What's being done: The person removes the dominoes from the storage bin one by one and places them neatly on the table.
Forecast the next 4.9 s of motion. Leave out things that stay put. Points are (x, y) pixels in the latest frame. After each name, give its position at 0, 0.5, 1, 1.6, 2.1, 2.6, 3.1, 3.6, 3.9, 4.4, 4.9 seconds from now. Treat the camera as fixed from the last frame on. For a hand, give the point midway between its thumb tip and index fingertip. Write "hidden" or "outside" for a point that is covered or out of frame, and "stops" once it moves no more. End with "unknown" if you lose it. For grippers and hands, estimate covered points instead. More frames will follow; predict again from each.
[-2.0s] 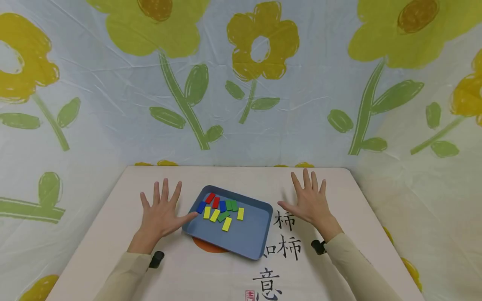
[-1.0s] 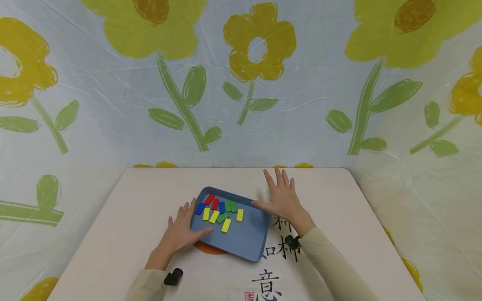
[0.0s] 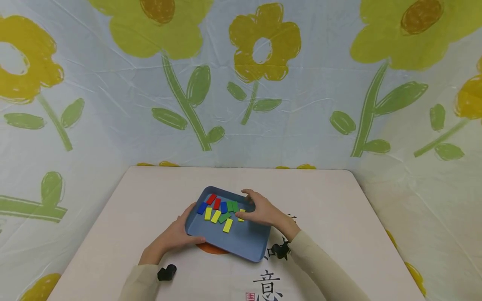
yellow domino: (242, 215) (242, 215) (238, 215) (233, 213) (234, 213) (237, 214) (251, 203) (271, 194) (278, 195) (276, 203) (276, 205)
right hand: (239, 203) (238, 213) (238, 217) (234, 216) (233, 215) (236, 218) (251, 206) (271, 196) (278, 198) (276, 205) (277, 207)

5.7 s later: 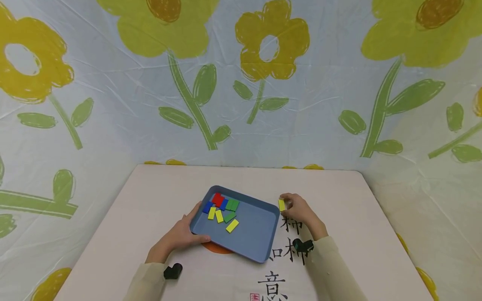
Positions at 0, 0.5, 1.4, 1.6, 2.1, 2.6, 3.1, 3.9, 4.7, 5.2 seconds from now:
green domino: (235, 205) (235, 205) (235, 205) (235, 205) (235, 205) (233, 208) (233, 209) (233, 210) (244, 203) (259, 197)
right hand: (282, 206) (281, 198) (244, 191) (238, 194) (231, 203) (228, 213) (231, 210) (232, 211) (244, 204) (260, 198)

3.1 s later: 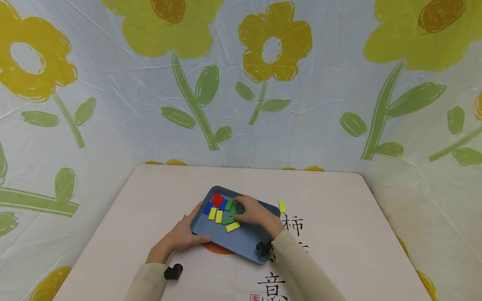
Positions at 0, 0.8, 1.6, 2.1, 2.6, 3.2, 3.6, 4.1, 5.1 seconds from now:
green domino: (233, 210) (234, 211) (245, 203) (260, 198) (277, 197) (289, 203) stops
right hand: (232, 211) (233, 212) (245, 205) (261, 199) (277, 198) (291, 203) (291, 207) (291, 208) (290, 203)

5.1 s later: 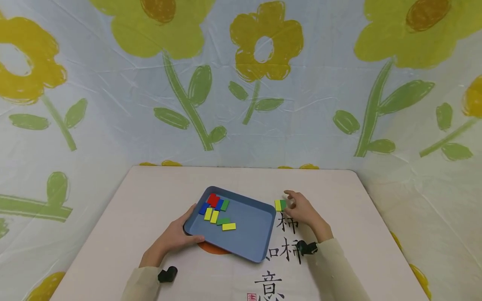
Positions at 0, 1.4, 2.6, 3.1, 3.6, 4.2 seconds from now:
right hand: (285, 201) (234, 200) (222, 210) (223, 210) (223, 211) (229, 212)

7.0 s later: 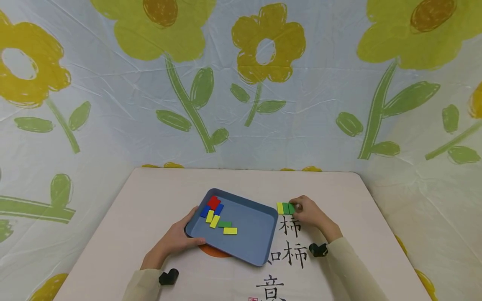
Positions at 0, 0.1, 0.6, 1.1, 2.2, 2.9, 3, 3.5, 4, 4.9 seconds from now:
yellow domino: (230, 231) (230, 231) (230, 231) (230, 231) (230, 231) (227, 230) (226, 231) (227, 221) stops
green domino: (224, 224) (224, 224) (224, 224) (224, 224) (224, 224) (224, 224) (224, 224) (230, 217) stops
right hand: (293, 209) (292, 209) (293, 208) (288, 201) (237, 208) (223, 229) (223, 230) (228, 223) (227, 218) (225, 223)

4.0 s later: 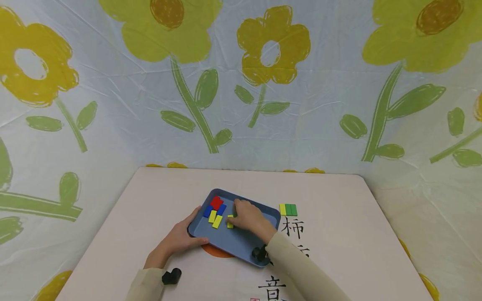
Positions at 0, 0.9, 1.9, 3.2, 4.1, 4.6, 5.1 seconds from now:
yellow domino: (230, 222) (230, 222) (238, 208) (296, 200) (301, 210) stops
right hand: (230, 218) (228, 224) (236, 210) (296, 202) (300, 212) stops

